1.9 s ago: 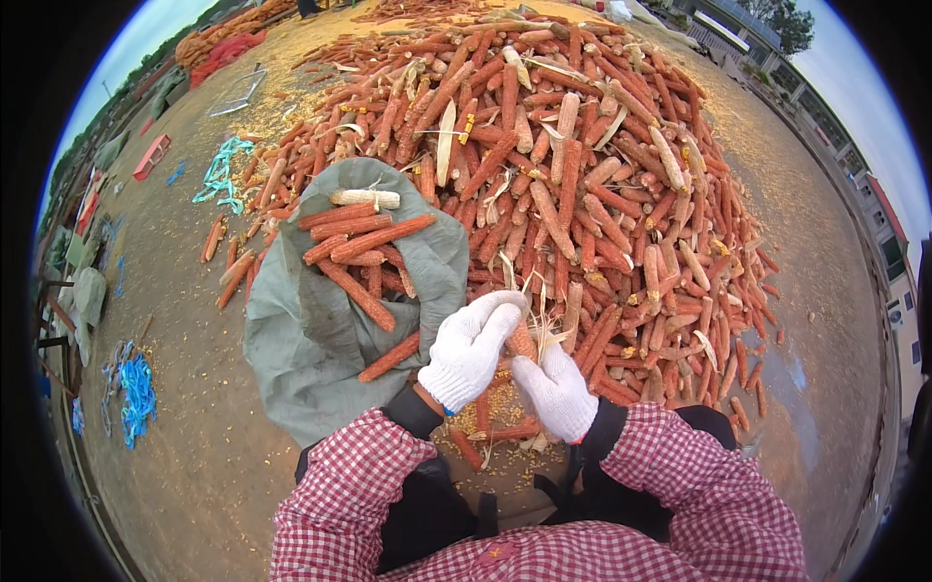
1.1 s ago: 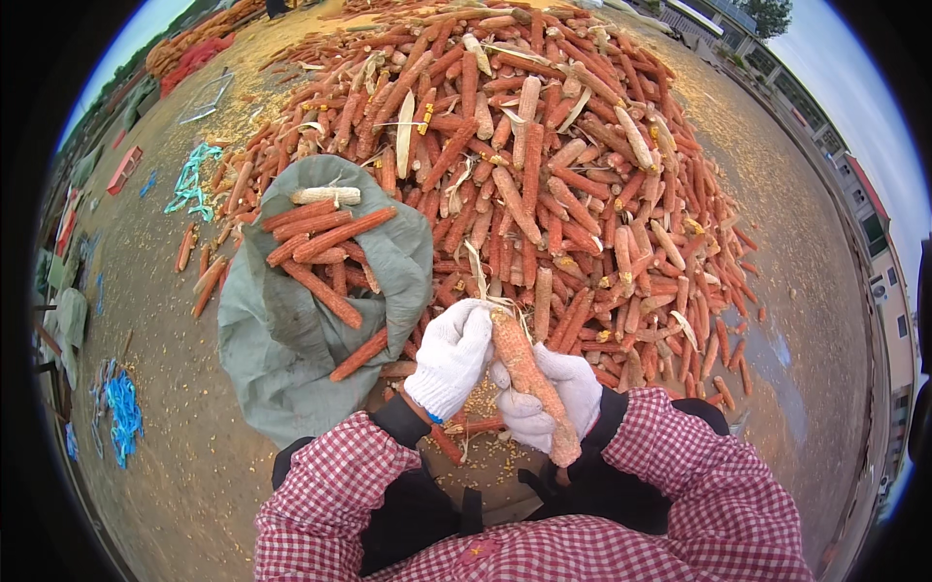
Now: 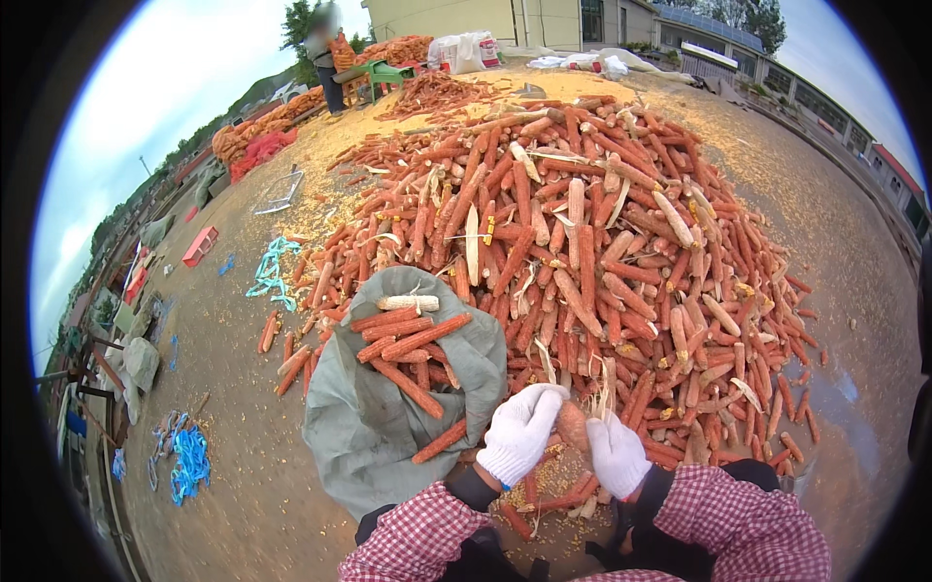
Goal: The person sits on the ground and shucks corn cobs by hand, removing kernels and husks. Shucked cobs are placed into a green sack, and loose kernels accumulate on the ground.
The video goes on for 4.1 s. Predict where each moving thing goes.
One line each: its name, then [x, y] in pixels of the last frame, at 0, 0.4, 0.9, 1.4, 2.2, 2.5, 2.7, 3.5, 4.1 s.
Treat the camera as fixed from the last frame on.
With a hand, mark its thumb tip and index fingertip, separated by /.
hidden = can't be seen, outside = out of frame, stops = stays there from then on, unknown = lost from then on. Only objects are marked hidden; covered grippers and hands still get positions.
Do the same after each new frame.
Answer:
pale orange corn cob: [577, 434] [575, 427] [571, 431] [571, 438] [581, 446] [585, 457] [593, 455] [594, 456] [601, 456]
left hand: [551, 396]/[565, 395] [548, 403]/[561, 396] [544, 410]/[551, 396] [547, 397]/[554, 392] [553, 405]/[562, 403] [544, 415]/[560, 402] [552, 415]/[570, 393] [553, 417]/[568, 412] [561, 418]/[565, 412]
right hand: [590, 425]/[588, 427] [586, 429]/[590, 423] [582, 438]/[587, 430] [584, 426]/[575, 437] [594, 420]/[578, 448] [589, 423]/[573, 459] [593, 419]/[580, 462] [593, 419]/[580, 458] [593, 418]/[587, 453]

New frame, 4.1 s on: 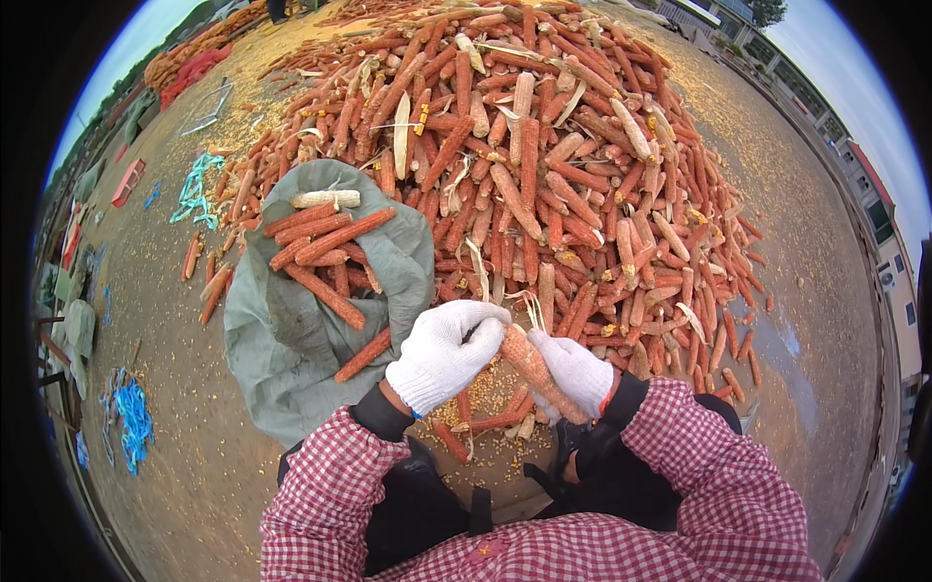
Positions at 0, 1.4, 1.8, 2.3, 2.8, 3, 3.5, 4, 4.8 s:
green woven sack: [315, 308] [322, 315] [317, 317] [303, 320] [285, 329] [275, 320] [282, 318] [274, 321] [255, 278]
pale orange corn cob: [542, 374] [508, 389] [361, 284] [318, 256] [318, 256] [318, 256] [318, 256] hidden hidden
red corn cob: [364, 354] [364, 354] [364, 354] [342, 372] [276, 281] [276, 290] hidden hidden hidden
left hand: [495, 327]/[499, 320] [290, 288]/[240, 283] [256, 296]/[252, 300] [216, 297]/[217, 301] [175, 302]/[180, 293] [148, 307]/[157, 291] [149, 318]/[154, 295] [146, 326]/[148, 305] [123, 346]/[120, 329]
right hand: [531, 329]/[524, 369] [496, 390]/[493, 367] [364, 289]/[362, 263] [363, 363]/[350, 346] [303, 295]/[307, 279] [304, 309]/[290, 279] [376, 244]/[386, 224] [353, 224]/[366, 210] [399, 73]/[408, 75]

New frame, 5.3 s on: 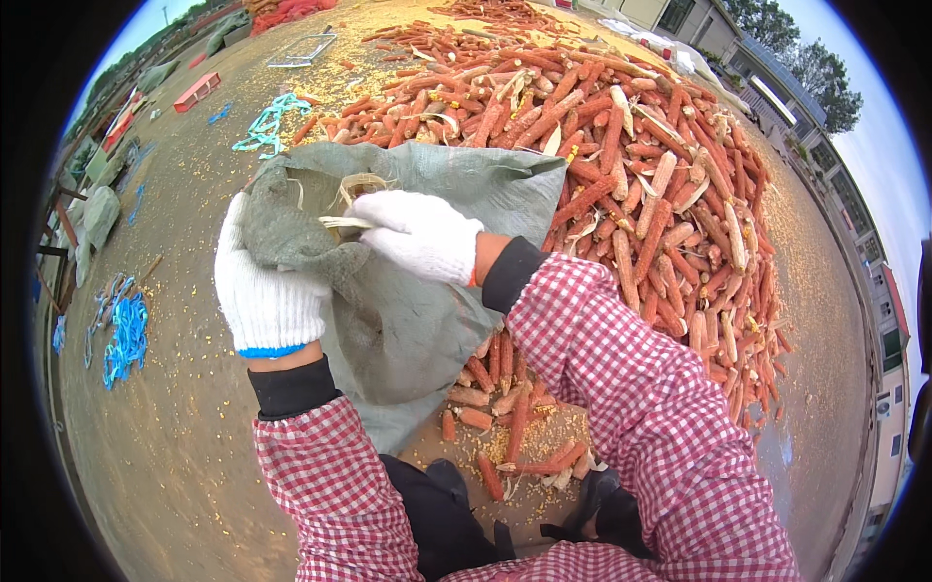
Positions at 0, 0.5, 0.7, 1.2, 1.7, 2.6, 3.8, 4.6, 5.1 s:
green woven sack: [400, 291] [427, 299] [428, 308] [465, 307] [463, 320] [444, 342] [427, 307] [433, 304] [432, 313]
bunch of red corn cobs: hidden hidden hidden [668, 277] [670, 283] [794, 323] [401, 316] hidden hidden
pair of pale corn cobs: hidden hidden hidden hidden hidden hidden [666, 266] [649, 257] [693, 284]
left hand: [251, 211]/[270, 183] [294, 221]/[323, 199] [288, 241]/[320, 215] [355, 299]/[374, 280] [333, 329]/[364, 303] [330, 311]/[357, 286] [263, 339]/[305, 292] [284, 331]/[324, 291] [301, 369]/[303, 321]
right hand: [381, 232]/[369, 225] [572, 322]/[559, 309] [636, 303]/[628, 297] [636, 285]/[672, 247] [668, 296]/[689, 270] [798, 339]/[784, 286] [409, 337]/[386, 318] [621, 268]/[636, 225] [709, 266]/[683, 246]

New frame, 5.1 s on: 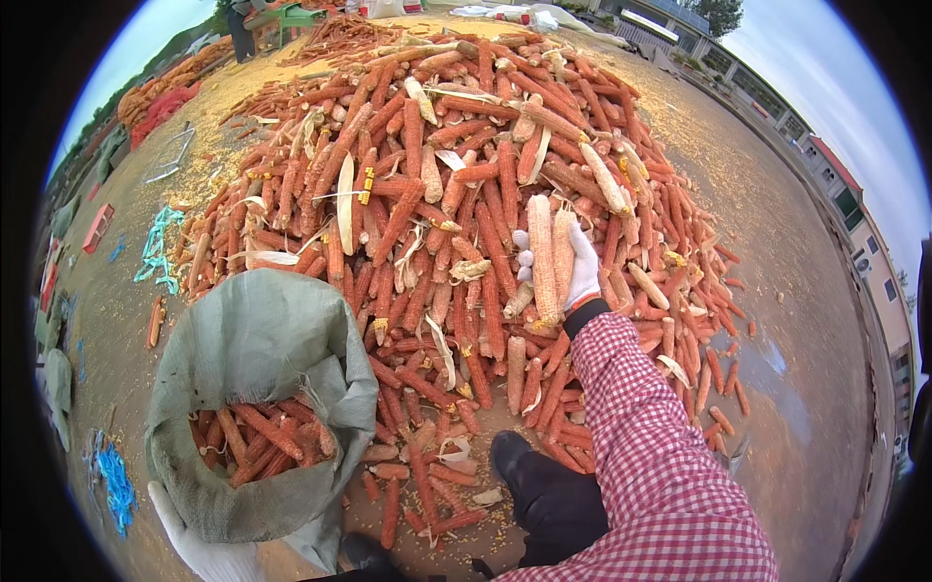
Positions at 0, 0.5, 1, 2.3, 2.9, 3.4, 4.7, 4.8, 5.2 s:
green woven sack: [262, 410] [267, 428] [261, 414] [263, 418] [264, 414] [263, 410] [281, 420] [286, 416] [289, 418]
pair of pale corn cobs: [550, 262] [231, 412] [280, 449] [280, 449] [280, 449] [280, 449] hidden hidden hidden
red corn cobs with husk strands: hidden hidden [524, 256] [201, 405] [256, 425] [256, 425] hidden hidden hidden
bunch of long red corn cobs: hidden hidden hidden hidden [487, 187] [487, 199] [304, 406] [271, 429] [226, 449]
short red corn cob with kernels: hidden hidden hidden hidden hidden hidden [410, 411] [379, 421] [265, 409]
left hand: [176, 490]/[170, 453] [149, 486]/[163, 444] [150, 484]/[155, 449] [147, 492]/[157, 455] [151, 478]/[162, 441] [164, 446]/[179, 409] [171, 487]/[178, 464] [174, 487]/[179, 465] [157, 503]/[158, 483]
right hand: [573, 228]/[535, 217] [272, 392]/[239, 311] [503, 274]/[526, 237] [261, 404]/[249, 401] [471, 262]/[498, 221] [465, 252]/[484, 219] [440, 411]/[388, 395] [405, 421]/[353, 406] [263, 412]/[247, 409]

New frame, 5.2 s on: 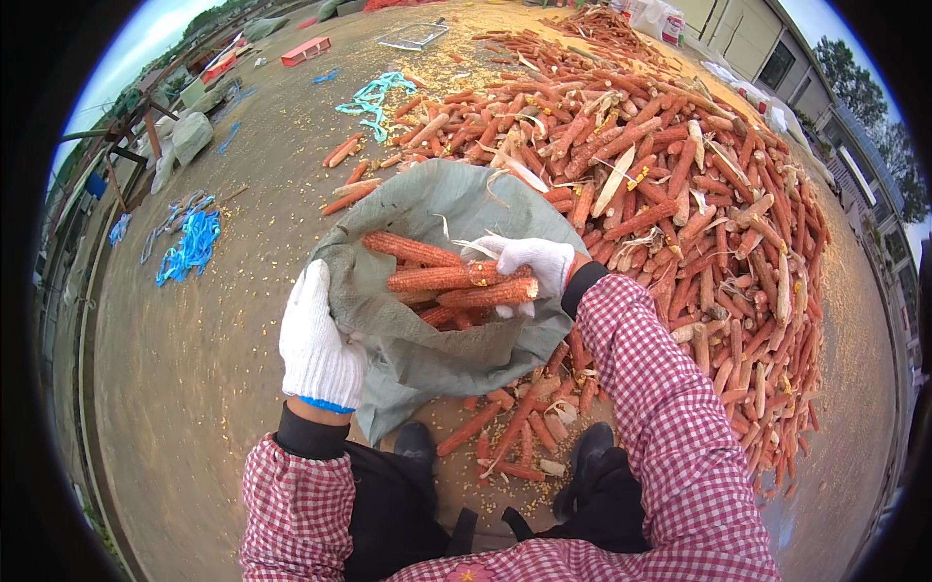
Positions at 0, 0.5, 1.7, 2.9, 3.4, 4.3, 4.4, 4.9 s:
green woven sack: [434, 298] [451, 290] [440, 276] [440, 276] [440, 276] [442, 274] [445, 274] [452, 287]
bunch of long red corn cobs: [449, 274] [480, 284] stops
short red corn cob with kernels: [495, 271] [561, 259] [554, 252] [648, 387] [633, 382] [564, 308] [519, 271] [506, 275]
left hand: [316, 265]/[330, 252] [316, 263]/[309, 257] [461, 255]/[453, 242] [632, 368]/[631, 353] [632, 364]/[638, 367] [459, 316]/[456, 317] [442, 326]/[441, 326] [391, 357]/[392, 354]
right hand: [503, 271]/[466, 260] [563, 251]/[547, 250] [536, 269]/[548, 255] [642, 427]/[634, 404] [631, 403]/[647, 375] [558, 334]/[573, 303] [513, 298]/[527, 254] [553, 286]/[552, 280]

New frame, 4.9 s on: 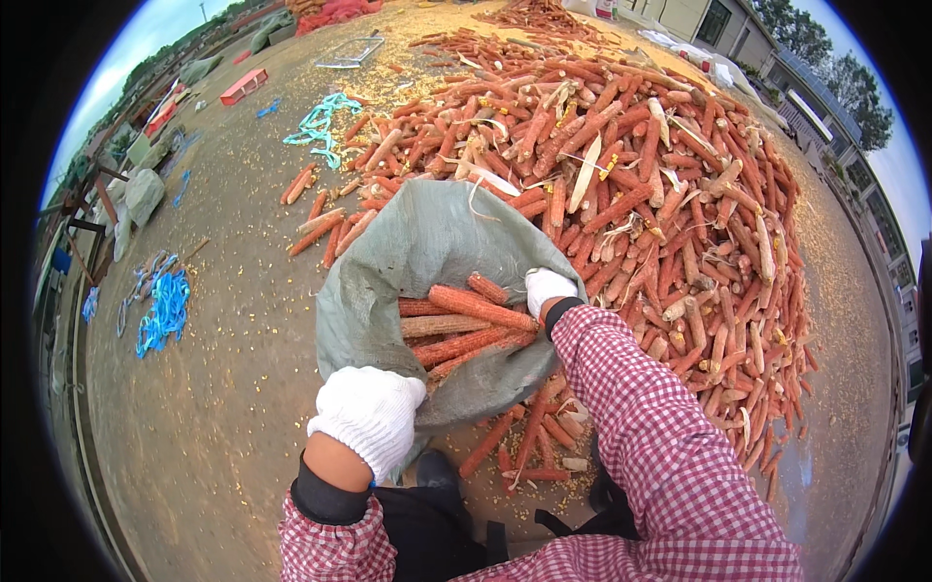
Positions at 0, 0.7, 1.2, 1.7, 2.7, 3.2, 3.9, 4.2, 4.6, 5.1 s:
green woven sack: [434, 308] [442, 299] [426, 310] [434, 305] [358, 216] [362, 245] [453, 306] [430, 329] [405, 303] [412, 307]
left hand: [403, 407]/[403, 403] [423, 405]/[421, 402] [434, 411]/[420, 403] [428, 323]/[396, 281] [135, 336]/[130, 308] [113, 384]/[106, 353] [270, 220]/[296, 191] [295, 214]/[319, 192] [238, 217]/[270, 204] [212, 276]/[236, 250]
right hand: [537, 290]/[534, 283] [513, 273]/[513, 263] [480, 249]/[483, 245] [419, 303]/[405, 284] outside [508, 2]/[505, 16] [474, 157]/[462, 142] [386, 230]/[371, 156] [360, 121]/[335, 89] [453, 434]/[422, 410]

